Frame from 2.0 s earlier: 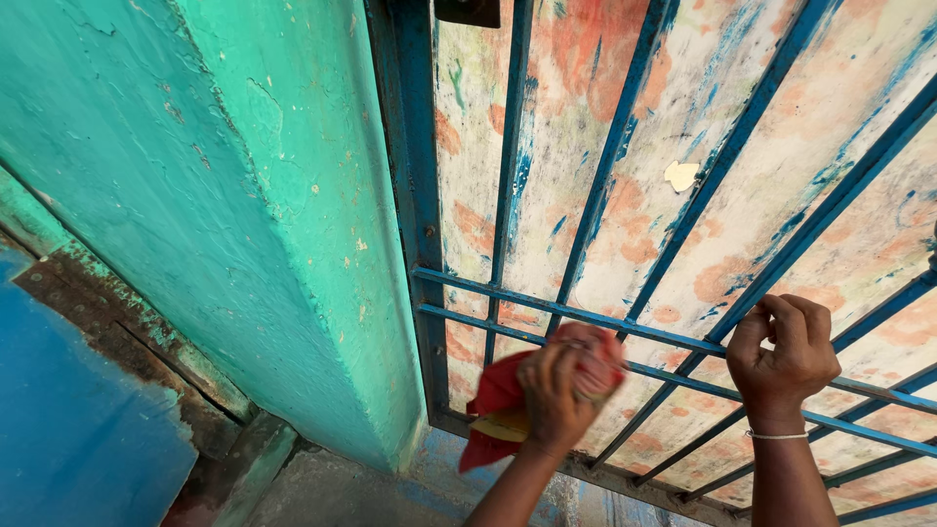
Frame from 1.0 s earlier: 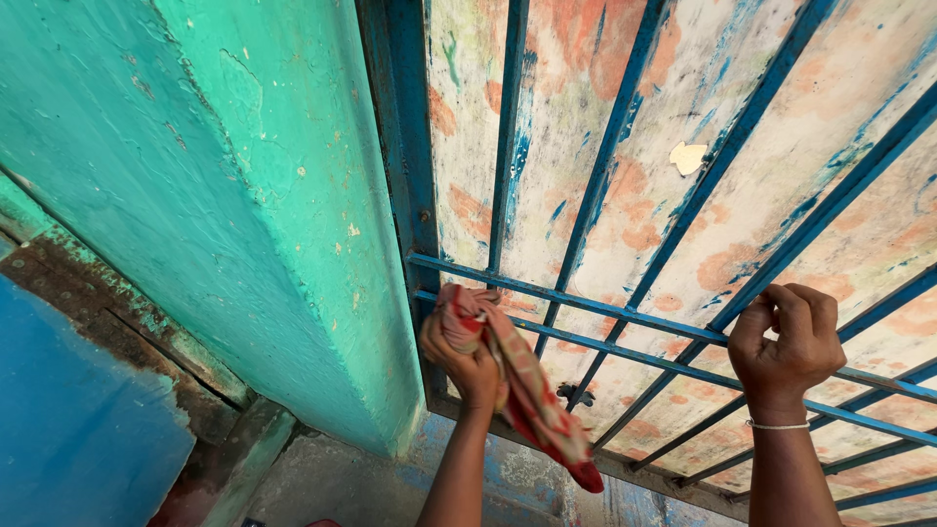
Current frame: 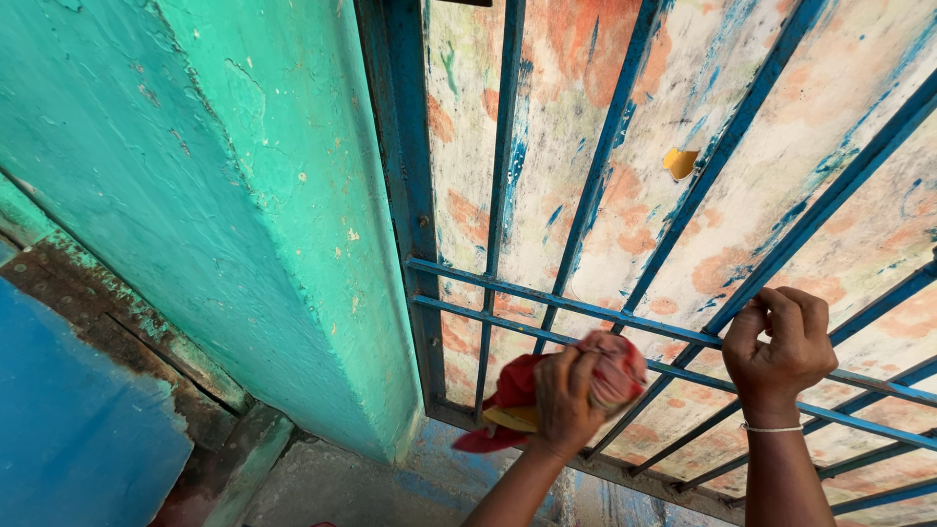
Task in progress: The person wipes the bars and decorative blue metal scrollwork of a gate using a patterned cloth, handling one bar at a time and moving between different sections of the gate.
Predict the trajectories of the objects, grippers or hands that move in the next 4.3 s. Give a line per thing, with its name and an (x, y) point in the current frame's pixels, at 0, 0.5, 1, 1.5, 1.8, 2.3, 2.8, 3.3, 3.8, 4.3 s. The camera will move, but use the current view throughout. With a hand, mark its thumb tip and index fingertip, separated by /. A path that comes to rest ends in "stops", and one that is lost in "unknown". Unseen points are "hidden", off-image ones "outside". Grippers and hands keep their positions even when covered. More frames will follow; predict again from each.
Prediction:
red patterned cloth: (578, 381) (470, 350) (492, 361) (588, 379) (497, 361) (530, 368) (631, 394) (531, 370) (460, 359) (506, 367)
left hand: (627, 393)/(591, 348) (456, 322)/(422, 298) (455, 327)/(423, 305) (607, 385)/(582, 340) (476, 327)/(445, 309) (516, 346)/(489, 317) (639, 398)/(642, 364) (572, 362)/(537, 328) (440, 318)/(403, 305) (472, 331)/(441, 308)

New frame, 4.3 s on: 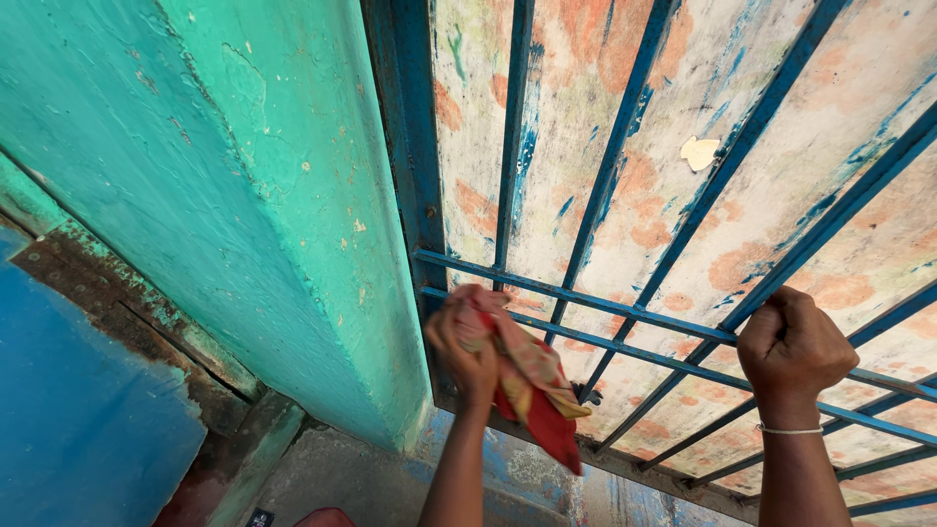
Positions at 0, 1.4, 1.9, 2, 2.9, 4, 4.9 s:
red patterned cloth: (515, 359) (552, 362) (591, 377) (601, 378) (510, 353) (587, 372) (586, 369)
left hand: (483, 322)/(451, 298) (555, 352)/(527, 322) (619, 387)/(614, 347) (608, 384)/(600, 345) (482, 324)/(448, 299) (611, 380)/(613, 339) (580, 357)/(561, 320)
right hand: (792, 300)/(772, 298) (674, 519)/(674, 479) (708, 428)/(747, 372) (741, 353)/(796, 298) (792, 285)/(799, 274) (790, 282)/(795, 273) (791, 289)/(786, 278)

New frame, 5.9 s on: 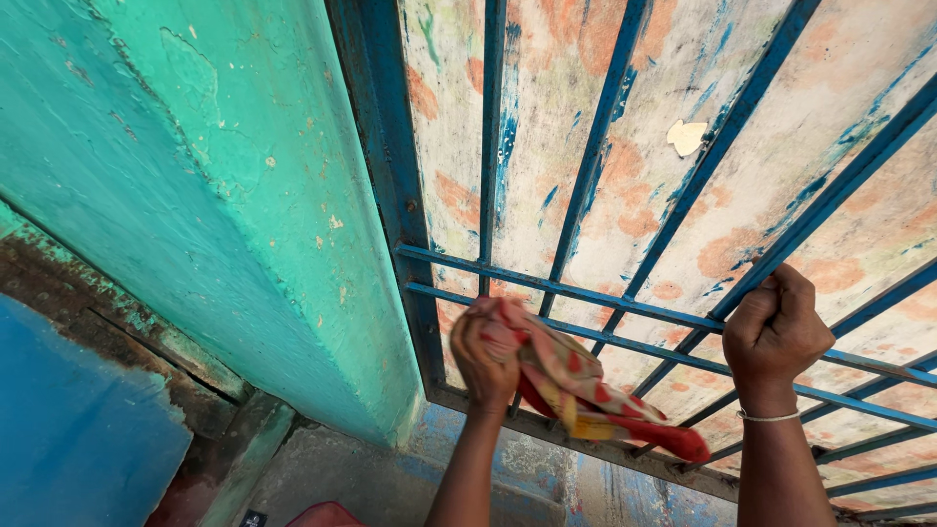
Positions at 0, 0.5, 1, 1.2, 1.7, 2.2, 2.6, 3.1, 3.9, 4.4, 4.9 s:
red patterned cloth: (553, 370) (475, 340) (489, 373) (489, 379) (488, 360) (492, 353) (486, 388) (488, 364) (525, 363) (519, 401) (536, 392)
left hand: (520, 330)/(478, 310) (511, 323)/(464, 301) (494, 357)/(463, 338) (497, 362)/(465, 344) (498, 339)/(465, 323) (500, 325)/(466, 312) (494, 367)/(464, 351) (499, 332)/(467, 318) (552, 357)/(519, 331) (537, 384)/(513, 362) (547, 375)/(522, 353)
right hand: (781, 277)/(772, 267) (789, 280)/(775, 271) (777, 280)/(769, 268) (777, 276)/(770, 266) (781, 278)/(770, 270) (777, 280)/(766, 270) (779, 281)/(769, 269) (779, 281)/(767, 270) (782, 282)/(772, 271) (773, 285)/(765, 267) (749, 310)/(749, 303)

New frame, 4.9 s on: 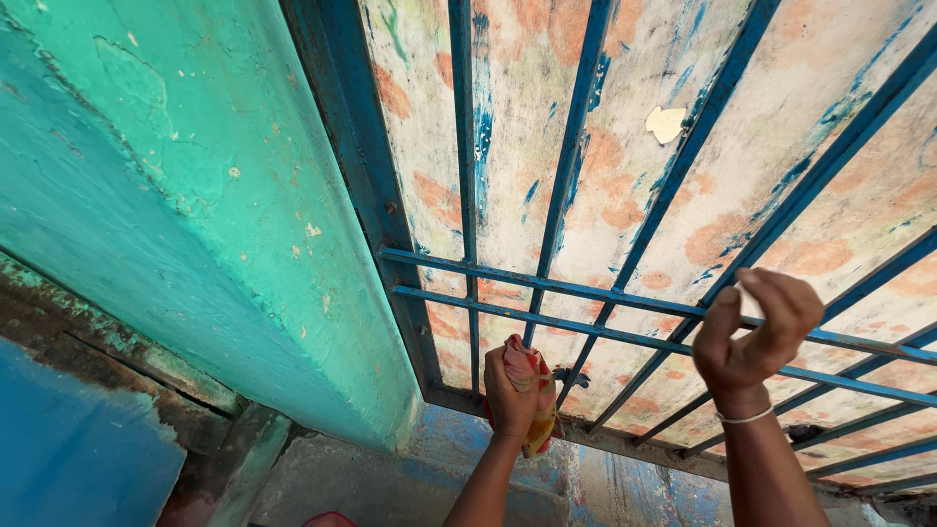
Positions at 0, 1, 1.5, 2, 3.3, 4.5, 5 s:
red patterned cloth: (529, 385) (522, 402) (528, 371) (527, 371) (566, 415) (574, 409) (586, 382)
left hand: (539, 367)/(512, 347) (532, 379)/(509, 362) (545, 351)/(517, 338) (546, 341)/(519, 327) (585, 407)/(560, 374) (591, 400)/(562, 372) (609, 371)/(578, 343)
right hand: (734, 294)/(734, 287) (597, 312)/(612, 328) stops

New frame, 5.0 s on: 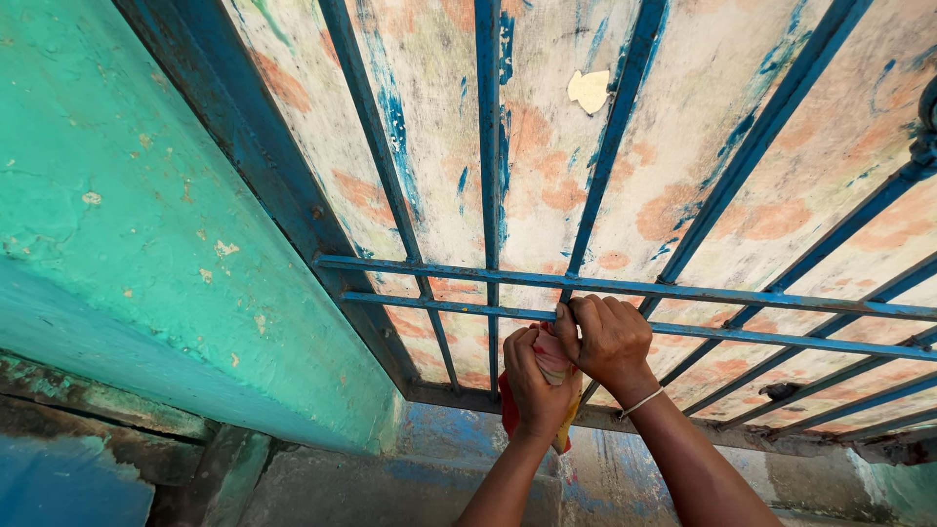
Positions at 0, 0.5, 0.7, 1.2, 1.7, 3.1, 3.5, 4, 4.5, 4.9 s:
red patterned cloth: (552, 373) (543, 403) (548, 380) (542, 405) (550, 389) (548, 398) (549, 372) (563, 429) (607, 412) (613, 367)
left hand: (575, 359)/(541, 333) (555, 380)/(533, 361) (574, 361)/(542, 337) (557, 388)/(532, 363) (563, 363)/(537, 345) (557, 376)/(534, 354) (578, 349)/(545, 324) (590, 410)/(562, 386) (610, 394)/(590, 370) (641, 357)/(617, 326)
right hand: (560, 303)/(575, 313) (563, 302)/(577, 314) (562, 303)/(576, 314) (563, 306)/(577, 316) (559, 309)/(577, 315) (571, 315)/(575, 315) (660, 330)/(658, 332) (779, 283)/(805, 265) (750, 301)/(755, 268) (747, 301)/(743, 275)

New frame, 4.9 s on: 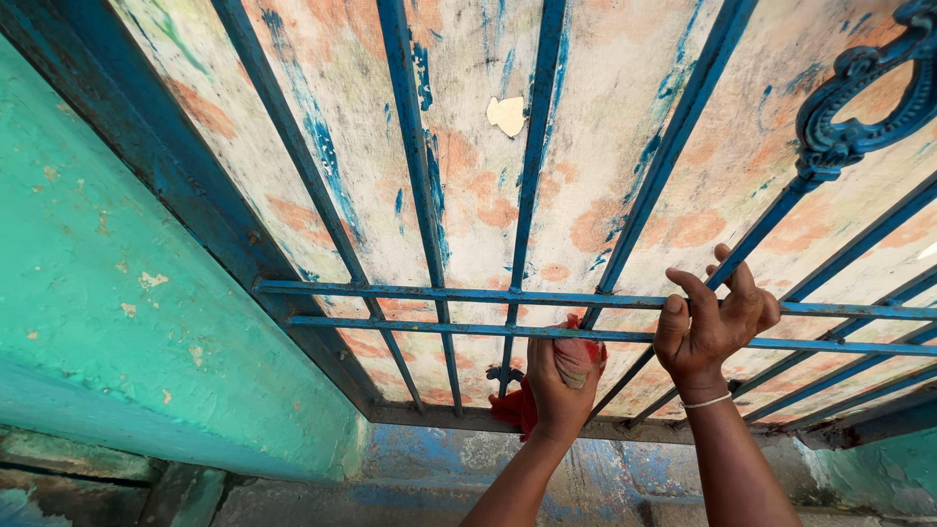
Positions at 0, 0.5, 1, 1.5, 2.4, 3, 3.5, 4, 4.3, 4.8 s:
red patterned cloth: (567, 367) (560, 410) (572, 391) (561, 397) (571, 377) (572, 385) (557, 438) (590, 388) (551, 380) (540, 389)
left hand: (593, 355)/(568, 327) (577, 399)/(555, 370) (598, 377)/(566, 350) (589, 390)/(561, 361) (601, 359)/(576, 347) (601, 366)/(576, 348) (566, 421)/(543, 395) (619, 380)/(579, 331) (574, 368)/(532, 335) (524, 351)/(492, 328)
right hand: (676, 294)/(673, 270) (673, 302)/(670, 273) (669, 305)/(670, 277) (668, 307)/(669, 277) (671, 308)/(670, 279) (672, 307)/(671, 279) (669, 309)/(669, 281) (670, 312)/(671, 284) (670, 312)/(674, 283) (663, 311)/(670, 281)

